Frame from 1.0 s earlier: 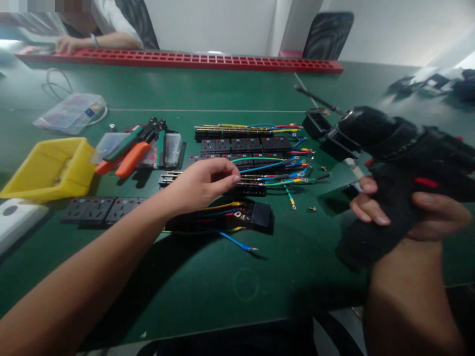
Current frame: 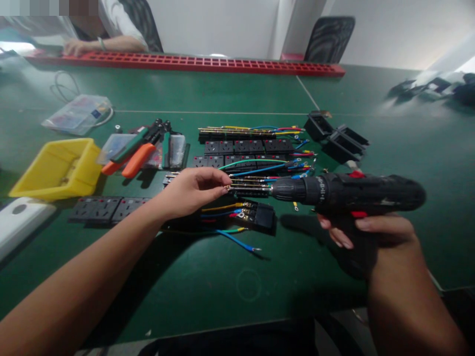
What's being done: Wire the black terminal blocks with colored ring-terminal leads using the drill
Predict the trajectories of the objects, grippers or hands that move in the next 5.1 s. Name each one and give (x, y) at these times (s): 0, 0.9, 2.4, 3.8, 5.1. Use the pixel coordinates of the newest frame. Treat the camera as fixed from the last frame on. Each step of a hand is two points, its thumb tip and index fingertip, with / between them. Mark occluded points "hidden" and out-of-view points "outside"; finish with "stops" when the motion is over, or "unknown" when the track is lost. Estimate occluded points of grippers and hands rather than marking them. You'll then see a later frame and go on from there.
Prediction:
black cordless drill: (353, 203) (345, 202) (296, 193) (294, 191) (290, 193)
small brass screw: (228, 186) (226, 184) (197, 143) (198, 145) (192, 150)
left hand: (230, 191)/(230, 187) (230, 186)/(234, 183) (227, 221)/(230, 216) (225, 223)/(224, 218) (220, 219)/(226, 217)
right hand: (361, 224)/(325, 201) (350, 223)/(318, 201) (291, 209)/(271, 201) (290, 210)/(271, 203) (288, 212)/(269, 204)

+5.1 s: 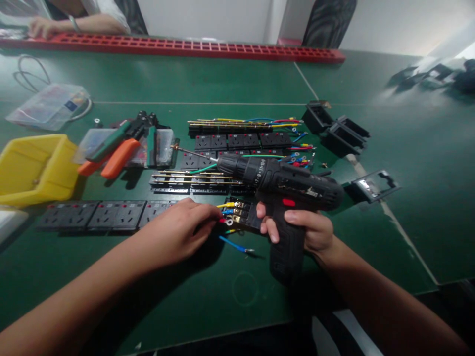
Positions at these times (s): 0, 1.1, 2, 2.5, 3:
left hand: (213, 222)/(219, 219) (212, 217)/(221, 210) (213, 220)/(209, 217) stops

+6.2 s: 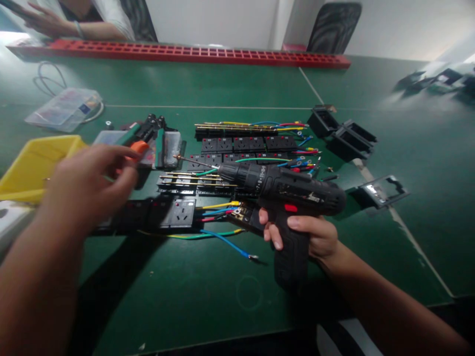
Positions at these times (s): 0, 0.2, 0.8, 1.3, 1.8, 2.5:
black socket strip with colored leads: (134, 215) (133, 214) (133, 215) (131, 216) (127, 218) (125, 220)
small brass screw: (180, 157) (179, 157) (179, 157) (179, 158) (171, 162) (169, 162)
left hand: (133, 169)/(132, 155) (215, 223)/(220, 213) (224, 218)/(226, 213) (222, 219)/(231, 214) (218, 232)/(229, 227) (219, 232)/(233, 228)
right hand: (290, 223)/(266, 207) (289, 222)/(269, 215) (288, 221)/(268, 218) (288, 221)/(268, 220) (288, 225)/(266, 223) (286, 223)/(264, 223)

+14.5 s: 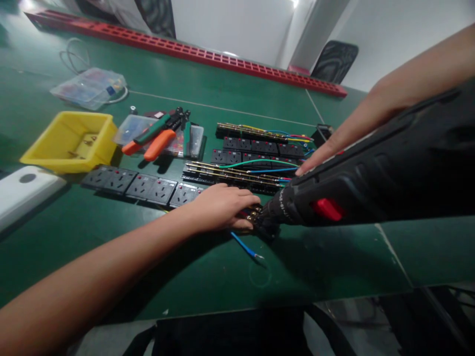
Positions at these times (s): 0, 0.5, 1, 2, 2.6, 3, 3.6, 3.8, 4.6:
black cordless drill: hidden hidden (380, 217) (351, 231) stops
black socket strip with colored leads: (152, 189) (153, 190) (141, 234) (142, 237) (143, 237) (165, 218) (171, 221) (169, 221) (172, 206)
black terminal block: (265, 223) (264, 221) (267, 216) (266, 217) (267, 217) (285, 208) (289, 212) (289, 216) (277, 200)
left hand: (251, 228)/(257, 207) (253, 228)/(256, 206) (257, 227)/(246, 208) (218, 240)/(222, 212) (216, 242)/(228, 215) (205, 254)/(241, 245) (225, 245)/(239, 213) (228, 207)/(236, 203) (238, 201)/(234, 201)

